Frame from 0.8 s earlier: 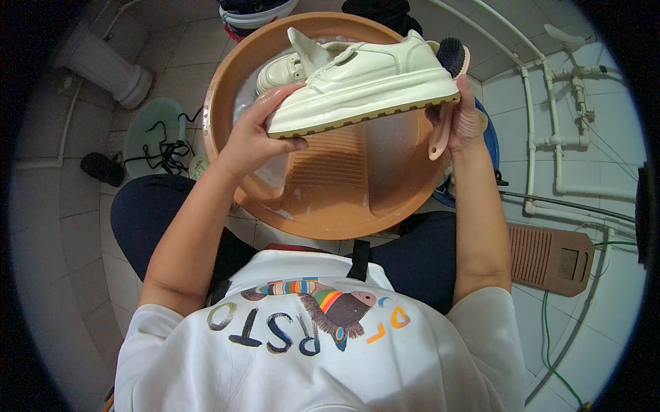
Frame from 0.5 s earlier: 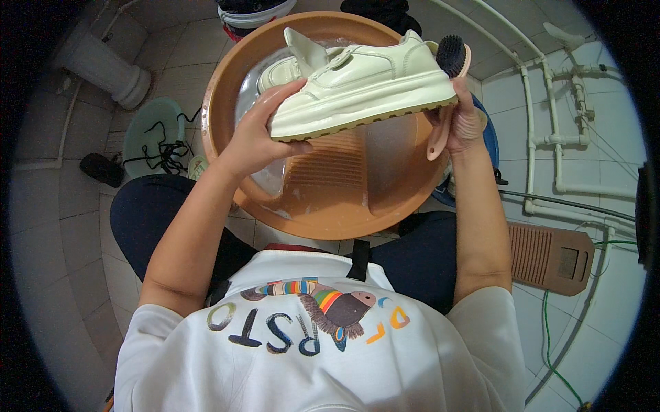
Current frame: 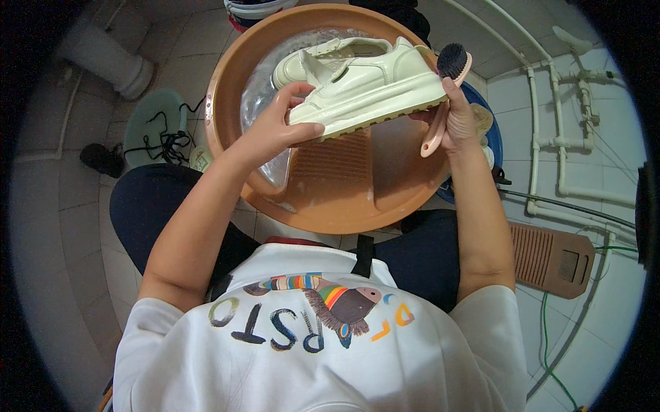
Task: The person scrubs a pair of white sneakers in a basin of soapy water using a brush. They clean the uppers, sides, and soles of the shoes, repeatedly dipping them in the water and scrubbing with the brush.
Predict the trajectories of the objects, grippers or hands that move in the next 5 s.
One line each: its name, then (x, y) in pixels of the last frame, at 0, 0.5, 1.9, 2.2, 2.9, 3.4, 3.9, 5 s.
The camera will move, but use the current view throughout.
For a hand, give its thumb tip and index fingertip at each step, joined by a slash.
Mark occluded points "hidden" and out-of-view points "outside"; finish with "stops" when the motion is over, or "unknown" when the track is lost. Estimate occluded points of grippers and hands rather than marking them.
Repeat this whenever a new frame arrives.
white sneaker with tan sole: (366, 93) (360, 99) (320, 88) (333, 94) (333, 117) (342, 110) (336, 109) (333, 101)
pink scrub brush with black bristles: (447, 95) (434, 97) (405, 122) (398, 109) (348, 100) (397, 118) (344, 105) (408, 100)
left hand: (323, 128)/(312, 93) (325, 131)/(299, 102) (261, 84)/(264, 98) (285, 92)/(297, 99) (316, 133)/(298, 105) (309, 112)/(305, 101) (293, 104)/(309, 104) (290, 102)/(302, 102)
right hand: (447, 77)/(422, 76) (426, 83)/(411, 76) (396, 111)/(400, 111) (395, 99)/(403, 92) (351, 102)/(361, 107) (394, 94)/(392, 104) (341, 115)/(342, 100) (400, 95)/(400, 91)

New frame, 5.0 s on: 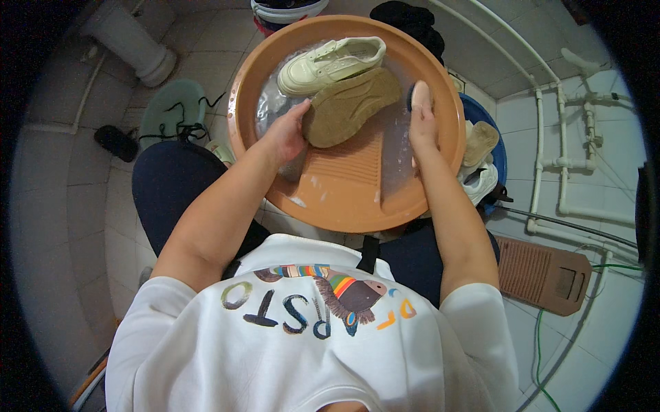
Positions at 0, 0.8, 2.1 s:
white sneaker with tan sole: (350, 106) (352, 125) (360, 136)
pink scrub brush with black bristles: (420, 113) (417, 143) (412, 130)
left hand: (309, 103)/(321, 104) (316, 154)/(323, 110) (329, 167)/(330, 122)
right hand: (413, 107)/(413, 104) (406, 125)/(407, 115) (401, 113)/(405, 109)

